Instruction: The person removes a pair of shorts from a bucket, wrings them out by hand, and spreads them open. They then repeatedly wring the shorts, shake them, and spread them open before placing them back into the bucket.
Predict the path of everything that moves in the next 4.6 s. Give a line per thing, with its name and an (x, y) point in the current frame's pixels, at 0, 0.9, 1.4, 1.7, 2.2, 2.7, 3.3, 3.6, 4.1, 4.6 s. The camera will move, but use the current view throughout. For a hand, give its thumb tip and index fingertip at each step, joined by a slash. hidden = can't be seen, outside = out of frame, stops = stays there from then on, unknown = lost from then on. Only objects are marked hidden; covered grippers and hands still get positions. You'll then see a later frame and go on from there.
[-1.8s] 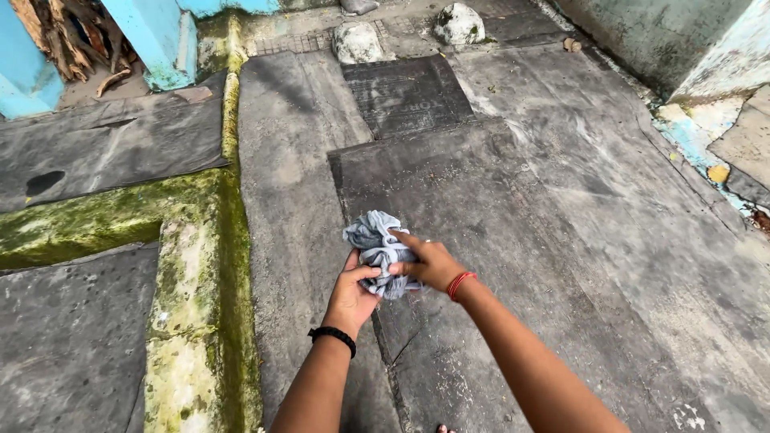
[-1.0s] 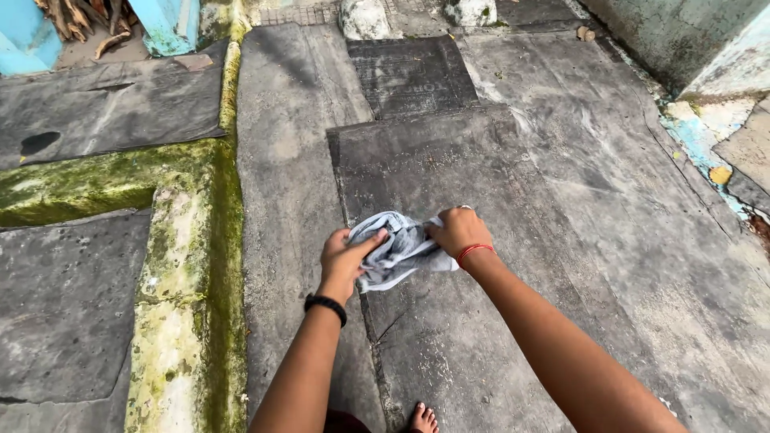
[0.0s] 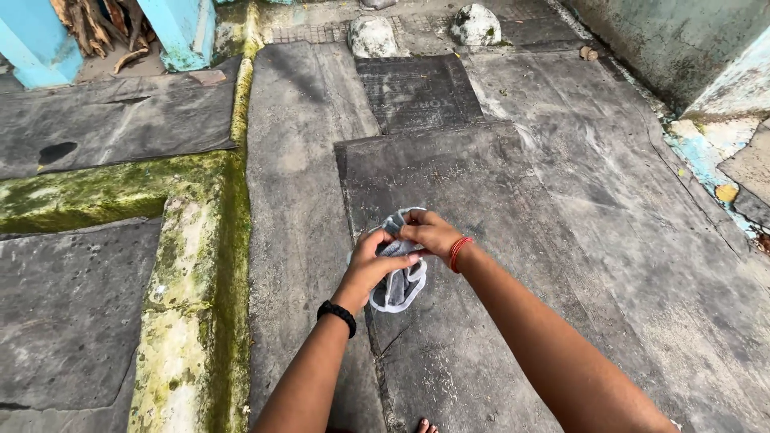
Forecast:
grey shorts with white trim: (397, 271) (392, 265) (413, 275) (395, 261) (390, 259) (384, 263) (370, 282) (372, 285) (382, 274) (374, 231)
left hand: (410, 252)/(403, 243) (349, 278)/(343, 260) (417, 241)/(394, 206) (376, 241)/(390, 210) (320, 198)/(334, 198) (292, 199)/(302, 208) (368, 228)/(376, 237) (339, 240)/(349, 257) (309, 242)/(310, 238) (266, 193)/(276, 194)
right hand: (397, 232)/(398, 225) (417, 219)/(419, 211) (409, 212)/(406, 195) (418, 250)/(406, 211) (432, 207)/(428, 213) (416, 221)/(426, 217) (384, 270)/(369, 230) (381, 224)/(387, 223) (426, 232)/(452, 231) (437, 185)/(457, 183)

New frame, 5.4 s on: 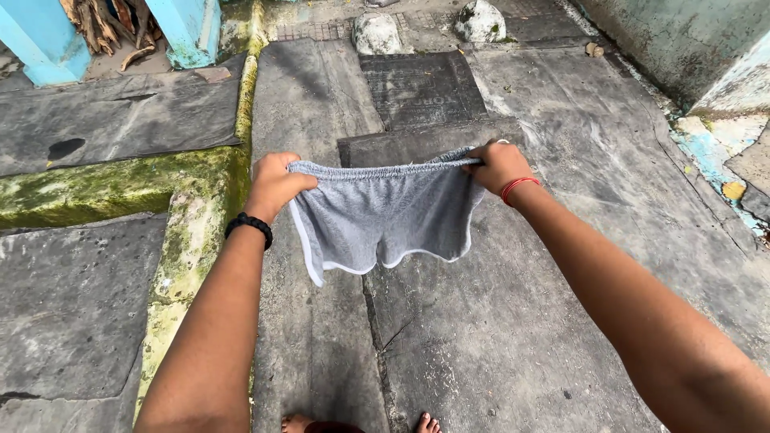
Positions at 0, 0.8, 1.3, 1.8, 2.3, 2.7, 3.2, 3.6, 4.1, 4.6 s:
grey shorts with white trim: (385, 214) (386, 210) (414, 182) (413, 197) (407, 238) (417, 242) (412, 257) (387, 274) (411, 295) (380, 244)
left hand: (312, 182)/(306, 178) (384, 160)/(380, 151) (426, 258)/(423, 219) (399, 275)/(414, 254) (347, 220)/(428, 204) (411, 219)/(427, 211) (375, 218)/(445, 228) (405, 240)/(409, 232) (411, 245)/(400, 241) (386, 214)/(410, 236)
right hand: (467, 171)/(467, 161) (378, 204)/(392, 142) (419, 129)/(423, 100) (440, 123)/(436, 113) (414, 240)/(382, 203) (478, 198)/(484, 183) (412, 186)/(409, 187) (360, 220)/(365, 197) (388, 219)/(393, 213) (414, 221)/(392, 174)

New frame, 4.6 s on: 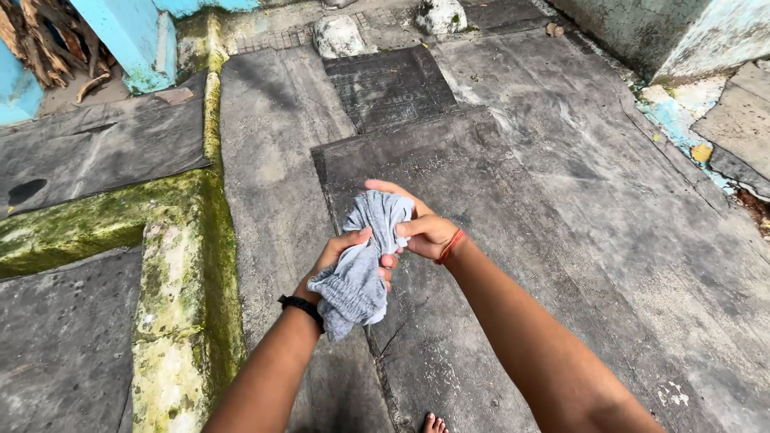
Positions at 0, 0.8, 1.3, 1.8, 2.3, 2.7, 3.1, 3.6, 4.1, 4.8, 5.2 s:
grey shorts with white trim: (365, 259) (395, 303) (428, 313) (429, 259) (474, 305) (446, 299) (428, 281) (418, 227) (490, 334) outside outside
left hand: (367, 227)/(395, 247) (413, 265)/(411, 252) (432, 265)/(421, 253) (442, 228)/(457, 244) (474, 262)/(523, 276) (480, 278)/(486, 254) (454, 261)/(451, 245) (439, 195)/(460, 223) (510, 343)/(543, 364) outside outside
right hand: (397, 231)/(369, 183) (366, 240)/(373, 231) (391, 246)/(400, 236) (470, 230)/(461, 201) (472, 254)/(495, 236) (451, 238)/(463, 234) (443, 211)/(454, 211) (451, 209)/(475, 175) (511, 298)/(558, 292) outside outside

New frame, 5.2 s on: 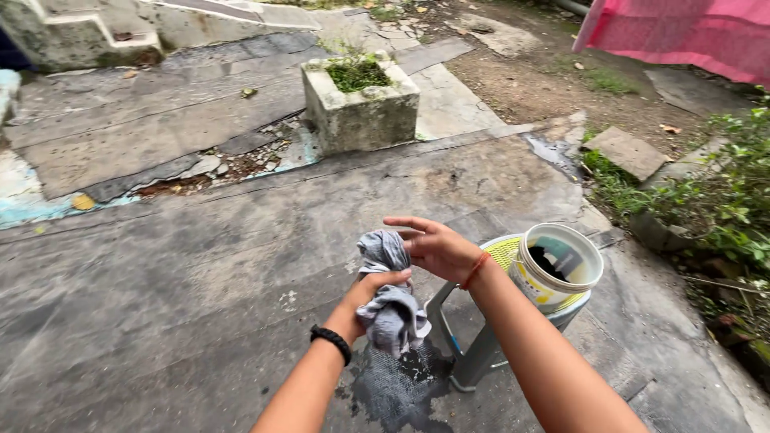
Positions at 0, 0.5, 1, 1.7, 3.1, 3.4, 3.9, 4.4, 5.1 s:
grey shorts with white trim: (390, 295) (379, 212) (408, 210) (461, 159) (471, 66) (487, 54) (476, 65) (452, 105) (448, 121)
left hand: (406, 272)/(408, 276) (372, 179)/(409, 195) (428, 191)/(428, 185) (474, 150)/(461, 150) (490, 71)/(480, 70) (500, 57)/(489, 48) (484, 73)/(471, 58) (444, 88)/(421, 108) (390, 118)/(390, 100)
right hand: (406, 248)/(386, 222) (372, 167)/(376, 158) (390, 156)/(398, 148) (470, 158)/(475, 147) (500, 80)/(506, 63) (497, 81)/(499, 80) (487, 109)/(484, 100) (468, 104)/(459, 85) (484, 88)/(482, 76)

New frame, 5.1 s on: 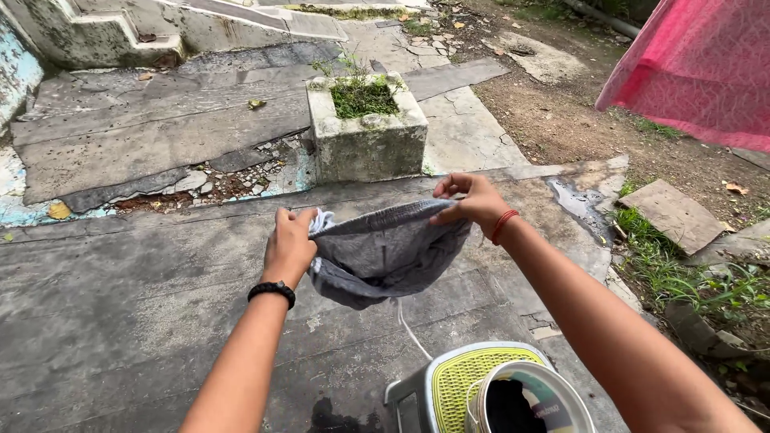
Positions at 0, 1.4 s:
grey shorts with white trim: (385, 255) (368, 276)
left hand: (306, 240)/(310, 213) (266, 254)/(283, 250)
right hand: (442, 216)/(442, 198) (473, 223)/(482, 221)

